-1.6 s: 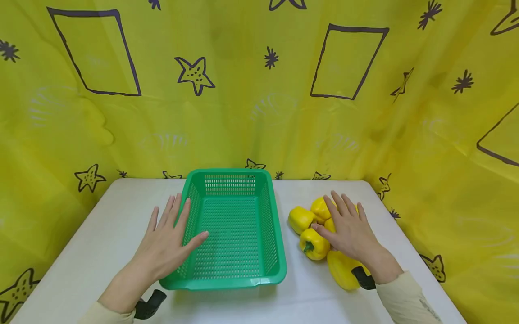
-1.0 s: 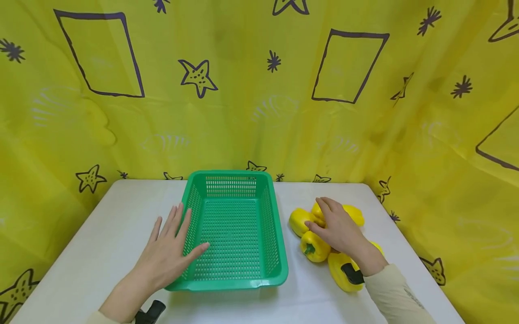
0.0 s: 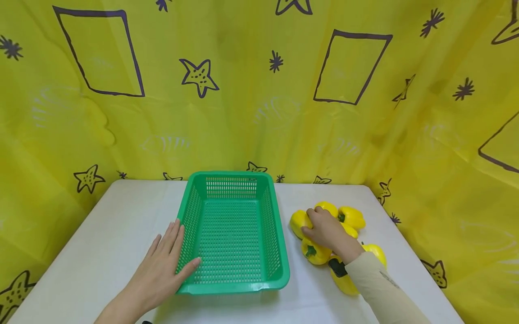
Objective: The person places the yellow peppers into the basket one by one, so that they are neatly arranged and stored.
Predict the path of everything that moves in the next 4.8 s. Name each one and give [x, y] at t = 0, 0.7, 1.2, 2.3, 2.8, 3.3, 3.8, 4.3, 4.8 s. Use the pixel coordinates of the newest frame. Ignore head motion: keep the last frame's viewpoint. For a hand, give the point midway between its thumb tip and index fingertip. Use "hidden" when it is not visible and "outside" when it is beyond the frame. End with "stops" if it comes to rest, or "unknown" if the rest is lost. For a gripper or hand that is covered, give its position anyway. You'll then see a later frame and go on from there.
yellow bell pepper: [302, 223] [301, 223] [295, 224] [294, 221] [295, 220] [298, 212] [296, 203] [285, 194] [269, 189]
right hand: [309, 222] [307, 223] [303, 221] [296, 216] [296, 216] [300, 209] [297, 200] [286, 192] [271, 186]

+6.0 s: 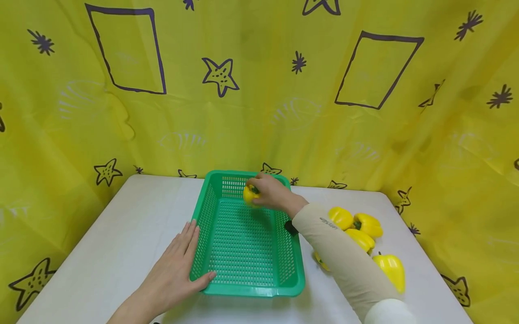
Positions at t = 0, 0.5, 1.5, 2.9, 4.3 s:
yellow bell pepper: [252, 194] [246, 197] [238, 199] [243, 200] [243, 200]
right hand: [253, 193] [247, 195] [239, 195] [275, 192] [325, 250]

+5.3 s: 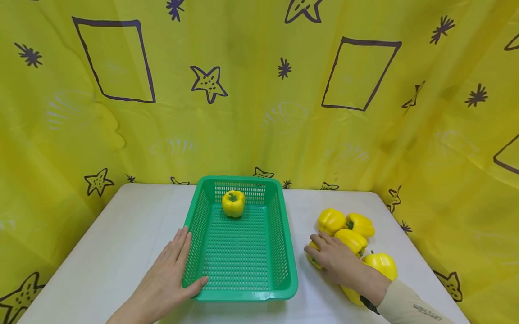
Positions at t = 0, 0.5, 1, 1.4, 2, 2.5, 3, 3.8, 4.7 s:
yellow bell pepper: [318, 255] [320, 246] [320, 251] [320, 251] [321, 251] [321, 250] [320, 249] [316, 234] [305, 202]
right hand: [316, 260] [318, 251] [317, 247] [320, 248] [320, 250] [321, 249] [321, 248] [319, 232] [307, 202]

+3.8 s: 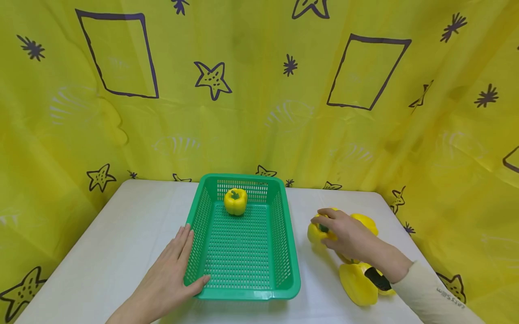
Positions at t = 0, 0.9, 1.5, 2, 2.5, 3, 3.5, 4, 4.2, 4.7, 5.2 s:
yellow bell pepper: [320, 235] [310, 202] [296, 189] [283, 188] [274, 193] [268, 195] [260, 197] [259, 200] stops
right hand: [322, 232] [311, 202] [295, 189] [284, 186] [274, 191] [268, 194] [260, 196] [257, 198] stops

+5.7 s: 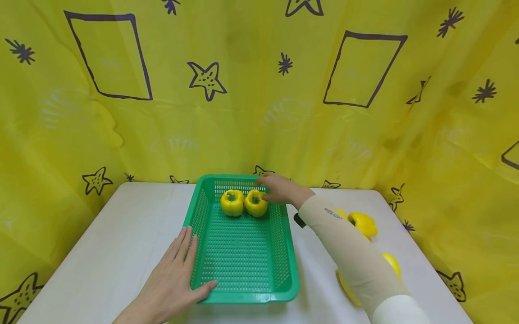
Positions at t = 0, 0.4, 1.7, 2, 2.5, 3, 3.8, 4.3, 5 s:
yellow bell pepper: [339, 216] [339, 216] [339, 216] [339, 216] [333, 224] [332, 223] stops
right hand: [263, 193] [274, 192] [319, 203] [330, 208] [336, 214] [337, 220] [333, 224] [326, 218] [326, 224]

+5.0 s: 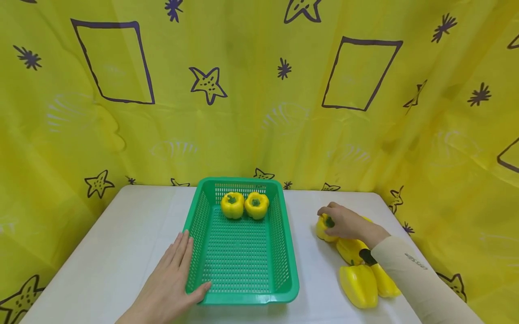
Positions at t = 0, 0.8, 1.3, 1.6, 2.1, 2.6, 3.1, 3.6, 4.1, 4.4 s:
yellow bell pepper: [328, 227] [328, 227] [327, 225] [325, 224] [322, 219] [317, 213] [308, 203] [292, 198] [274, 201] [265, 205]
right hand: [326, 225] [325, 224] [324, 223] [324, 221] [323, 216] [317, 211] [308, 202] [292, 198] [273, 201] [264, 204]

